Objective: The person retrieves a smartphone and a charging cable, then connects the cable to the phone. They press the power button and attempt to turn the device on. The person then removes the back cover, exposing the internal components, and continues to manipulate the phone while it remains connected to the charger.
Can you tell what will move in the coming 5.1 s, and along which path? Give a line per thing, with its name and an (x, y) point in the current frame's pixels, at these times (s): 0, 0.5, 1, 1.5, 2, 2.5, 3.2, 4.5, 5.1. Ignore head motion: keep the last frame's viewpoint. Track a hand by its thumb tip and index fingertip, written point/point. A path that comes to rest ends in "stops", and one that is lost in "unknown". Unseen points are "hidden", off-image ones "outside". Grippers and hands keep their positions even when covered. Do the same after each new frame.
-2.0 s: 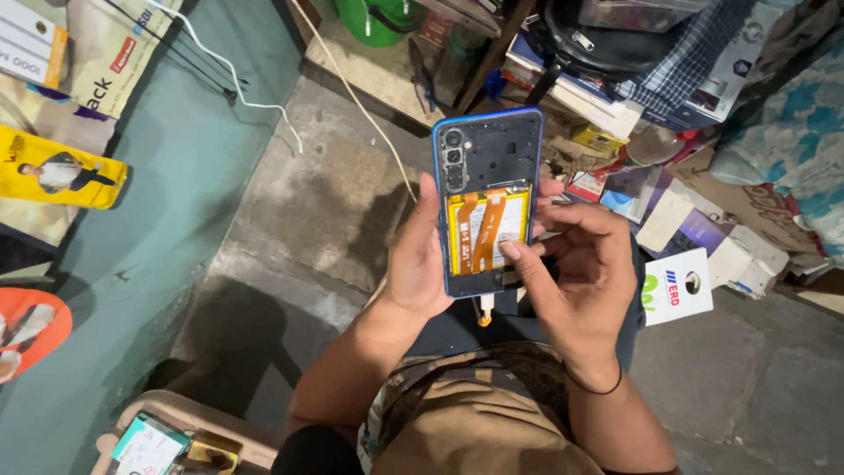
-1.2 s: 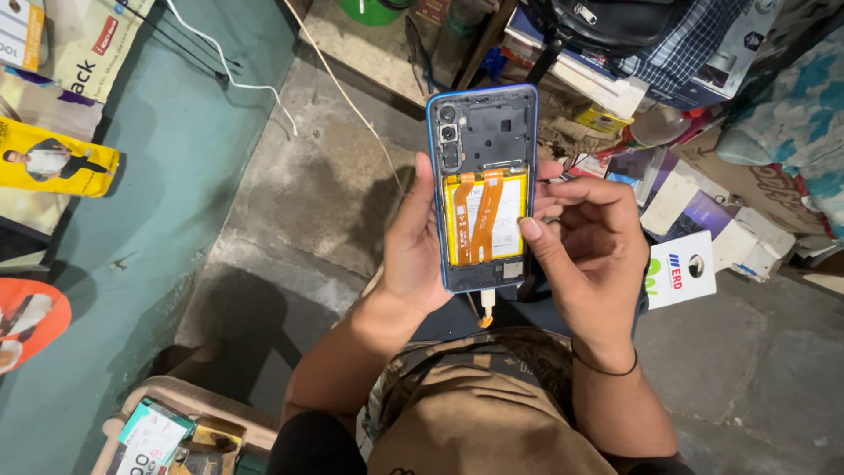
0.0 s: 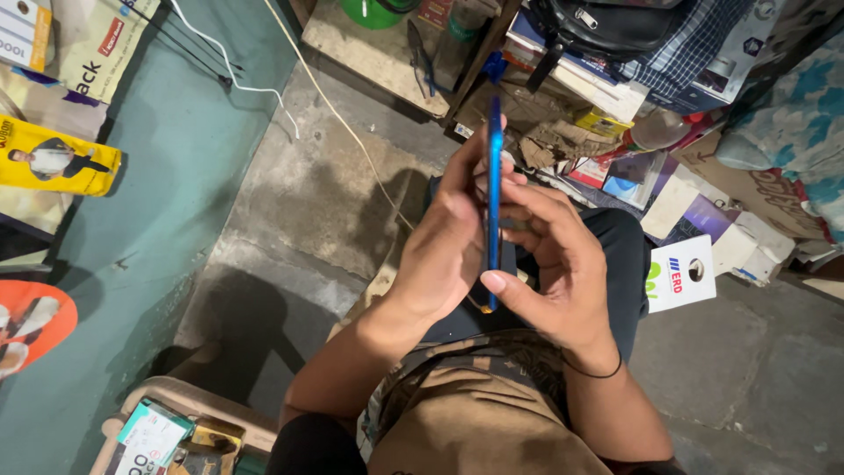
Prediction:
blue smartphone without back cover: (494, 205) (541, 199) (548, 220) (535, 221) (542, 222) (537, 192) (497, 141) (476, 133) (535, 210)
white charging cable with orange wrap: (369, 161) (353, 162) (351, 168) (358, 150) (368, 153) (371, 173) (381, 162) (400, 136) (403, 113)
left hand: (470, 197)/(491, 129) (521, 223)/(505, 162) (536, 253)/(525, 198) (494, 200)/(497, 165) (497, 198)/(503, 173) (497, 171)/(503, 132) (501, 157)/(515, 113) (476, 173)/(486, 105) (515, 244)/(517, 184)
right hand: (488, 278)/(512, 187) (546, 222)/(527, 181) (564, 224)/(525, 203) (534, 239)/(516, 195) (530, 240)/(526, 185) (536, 208)/(526, 165) (557, 233)/(530, 230) (533, 283)/(539, 243) (555, 225)/(609, 155)

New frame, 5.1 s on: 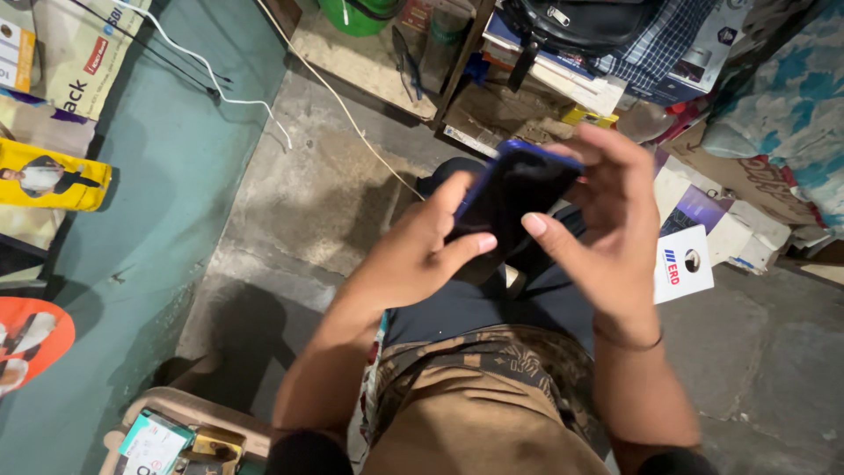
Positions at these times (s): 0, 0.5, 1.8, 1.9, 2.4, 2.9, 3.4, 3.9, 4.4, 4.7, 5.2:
blue smartphone without back cover: (508, 205) (502, 209) (452, 218) (452, 218) (453, 220) (453, 219) (458, 223) (482, 237) (492, 246) (494, 256) (507, 274)
left hand: (491, 239)/(491, 181) (426, 228)/(420, 173) (491, 218)/(436, 159) (492, 217)/(435, 161) (495, 223)/(433, 166) (499, 224)/(437, 167) (507, 240)/(448, 176) (524, 287)/(469, 172) (529, 300)/(481, 189) (513, 305)/(483, 196) (497, 320)/(500, 217)
right hand: (525, 218)/(573, 147) (537, 216)/(561, 202) (521, 296)/(520, 284) (520, 295)/(519, 285) (525, 299)/(522, 286) (519, 280)/(521, 266) (514, 261)/(516, 242) (530, 249)/(539, 216) (550, 236)/(555, 212) (559, 246)/(561, 236) (541, 251)/(525, 236)

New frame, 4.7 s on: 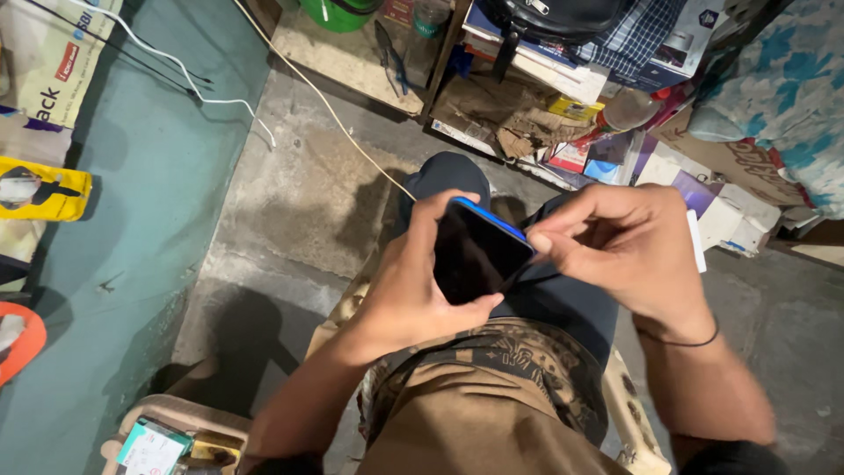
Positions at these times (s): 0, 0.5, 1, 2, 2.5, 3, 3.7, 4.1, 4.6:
blue smartphone without back cover: (477, 253) (491, 271) (478, 285) (491, 299) (470, 253) (425, 208) (431, 215) (437, 219) (466, 244)
left hand: (497, 301)/(463, 193) (483, 317)/(482, 214) (445, 337)/(487, 202) (417, 318)/(542, 221) (452, 226)/(519, 151) (466, 252)/(408, 184) (487, 291)/(385, 172) (495, 307)/(404, 177) (496, 328)/(425, 188)
right hand: (541, 240)/(543, 231) (524, 247)/(508, 232) (517, 241)/(503, 236) (514, 262)/(500, 263) (505, 267)/(494, 246) (482, 279)/(475, 250) (491, 271)/(487, 267) (491, 258)/(501, 187) (512, 234)/(514, 156)

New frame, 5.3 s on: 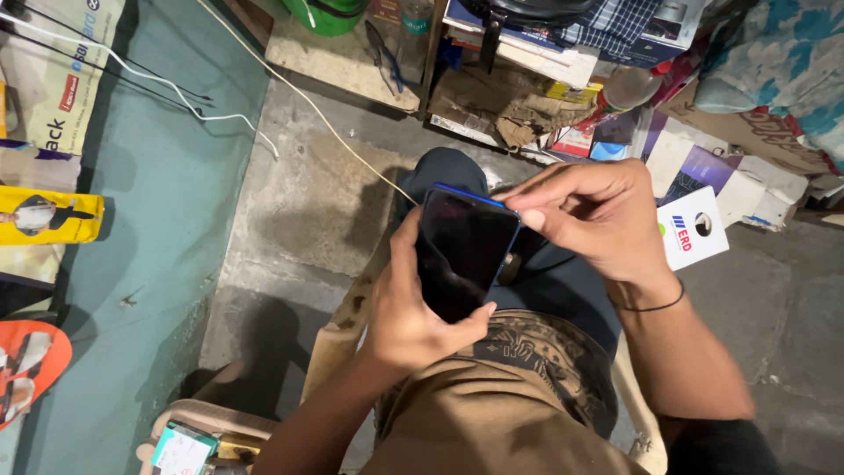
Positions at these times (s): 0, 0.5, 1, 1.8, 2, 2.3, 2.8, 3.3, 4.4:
blue smartphone without back cover: (464, 253) (481, 270) (488, 273) (501, 284) (499, 284) (505, 294) (480, 285) (484, 292) (481, 302)
left hand: (487, 306)/(418, 203) (483, 317)/(442, 217) (487, 318)/(455, 220) (481, 321)/(469, 231) (482, 327)/(468, 231) (494, 357)/(476, 234) (470, 359)/(487, 236) (474, 367)/(493, 248) (475, 366)/(498, 250)
right hand: (527, 216)/(521, 202) (537, 235)/(519, 205) (545, 240)/(522, 212) (533, 234)/(506, 221) (525, 228)/(500, 219) (507, 202)/(498, 216) (504, 280)/(537, 256) (541, 311)/(532, 305) (543, 280)/(536, 274)

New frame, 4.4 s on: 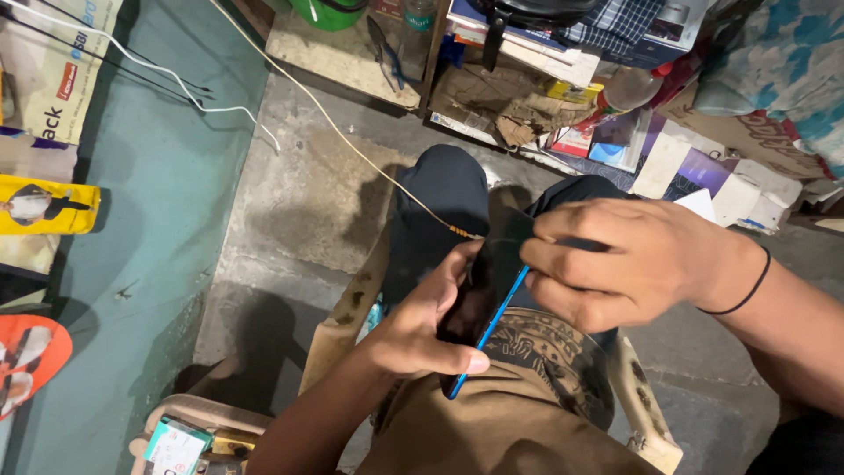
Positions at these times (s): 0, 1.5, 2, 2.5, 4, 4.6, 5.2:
blue smartphone without back cover: (485, 301) (466, 285) (463, 280) (459, 268) (463, 265) (472, 275) (461, 261)
left hand: (478, 365)/(501, 249) (420, 267)/(509, 284) (412, 277)/(507, 285) (412, 276)/(501, 248) (423, 288)/(501, 238) (431, 301)/(508, 248) (413, 256)/(502, 230)
right hand: (548, 280)/(542, 274) (496, 245)/(516, 167) (496, 238)/(529, 166) (492, 223)/(528, 156) (499, 219)/(511, 195) (511, 231)/(523, 212) (489, 208)/(504, 184)

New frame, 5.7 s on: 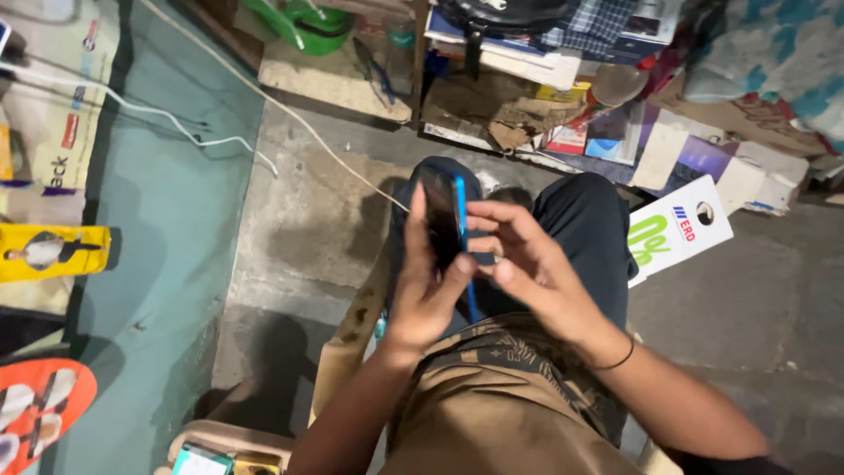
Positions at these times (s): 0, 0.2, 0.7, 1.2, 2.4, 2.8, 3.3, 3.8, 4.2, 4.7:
blue smartphone without back cover: (451, 237) (483, 237) (504, 261) (509, 262) (517, 238) (480, 253) (444, 244) (436, 248) (430, 251) (419, 259)
left hand: (466, 258)/(423, 189) (471, 268)/(435, 203) (466, 232)/(471, 203) (477, 233)/(475, 225) (439, 251)/(431, 209) (425, 262)/(444, 241) (427, 231)/(409, 205) (435, 238)/(366, 187) (439, 246)/(356, 190) (449, 259)/(344, 194)
right hand: (489, 260)/(476, 207) (484, 254)/(488, 209) (489, 296)/(491, 220) (483, 297)/(500, 219) (524, 230)/(520, 193) (484, 257)/(505, 240) (497, 309)/(506, 261) (519, 311)/(516, 294) (516, 321)/(514, 301) (512, 329)/(511, 317)

